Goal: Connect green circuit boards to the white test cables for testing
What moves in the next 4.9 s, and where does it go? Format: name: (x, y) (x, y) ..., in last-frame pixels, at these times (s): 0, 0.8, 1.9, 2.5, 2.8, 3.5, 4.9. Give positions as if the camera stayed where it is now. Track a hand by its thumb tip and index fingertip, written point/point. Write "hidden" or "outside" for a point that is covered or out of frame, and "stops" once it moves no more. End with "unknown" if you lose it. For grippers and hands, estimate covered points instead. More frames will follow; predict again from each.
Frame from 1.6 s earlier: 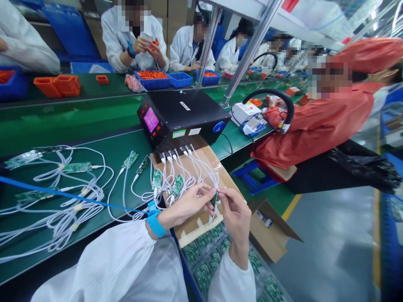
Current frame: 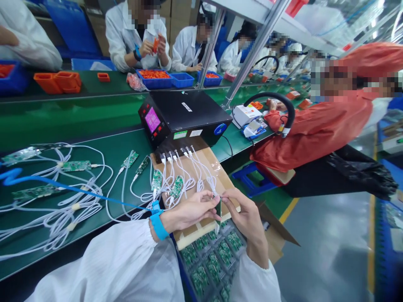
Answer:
green circuit board: (219, 209) (210, 207) stops
white test cable: (212, 182) (216, 176) (221, 184) stops
left hand: (223, 199)/(217, 200) (169, 156)/(169, 150) (161, 146)/(164, 135) (161, 146)/(165, 136) (161, 145)/(165, 137) (164, 145)/(165, 137) (146, 150)/(149, 144)
right hand: (224, 199)/(221, 199) (207, 196)/(203, 200) (117, 261)/(108, 237) (133, 237)/(126, 221) (136, 238)/(133, 225) unknown

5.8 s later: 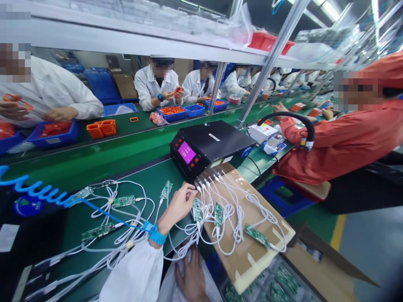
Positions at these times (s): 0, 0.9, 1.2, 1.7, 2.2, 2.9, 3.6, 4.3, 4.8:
green circuit board: hidden hidden hidden hidden hidden (178, 192) (181, 192) (183, 195) (187, 191)
left hand: (196, 191)/(196, 189) (198, 188)/(189, 186) (201, 186)/(188, 185) (203, 185)/(186, 185) (193, 185)/(181, 187) (183, 194)/(182, 190) (182, 194)/(183, 192) (188, 195)/(188, 192) (183, 181)/(190, 187)

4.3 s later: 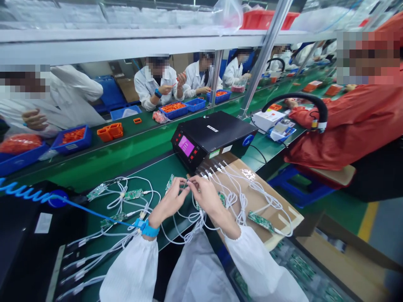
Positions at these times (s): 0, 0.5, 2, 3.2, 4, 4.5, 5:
white test cable: (181, 215) (183, 212) (183, 213) (196, 186) (193, 186) stops
left hand: (188, 185)/(189, 183) (182, 172)/(191, 178) (194, 176)/(197, 174) (197, 171)/(197, 174) (191, 168)/(192, 172) (193, 171)/(193, 175) (188, 175)/(189, 178)
right hand: (189, 182)/(187, 183) (193, 179)/(191, 181) (195, 182)/(193, 180) (183, 206)/(179, 209) stops

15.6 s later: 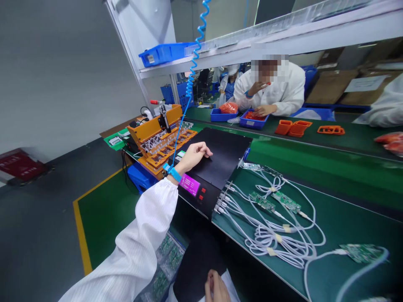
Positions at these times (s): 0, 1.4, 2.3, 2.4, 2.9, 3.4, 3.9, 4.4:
green circuit board: (261, 201) (262, 201) (274, 196) (281, 199) (285, 195) (285, 188) (286, 204) (286, 208)
green circuit board: (286, 202) hidden hidden hidden hidden hidden (308, 195) (294, 191)
white test cable: (277, 235) (272, 242) (268, 236) (275, 239) (292, 243) (282, 238) (285, 241) (288, 243)
left hand: (205, 153)/(207, 155) (262, 212)/(257, 199) (263, 202)/(266, 217) (267, 208)/(268, 224) (295, 204)/(297, 217) (290, 195)/(292, 207) (279, 198)/(283, 205) (281, 194)/(285, 200)
right hand: (210, 279)/(206, 275) (263, 199)/(259, 196) (276, 196)/(273, 195) (286, 193)/(284, 190) (280, 180)/(278, 181) (280, 175)/(279, 176) (303, 193)/(296, 188) (292, 195)/(288, 196)

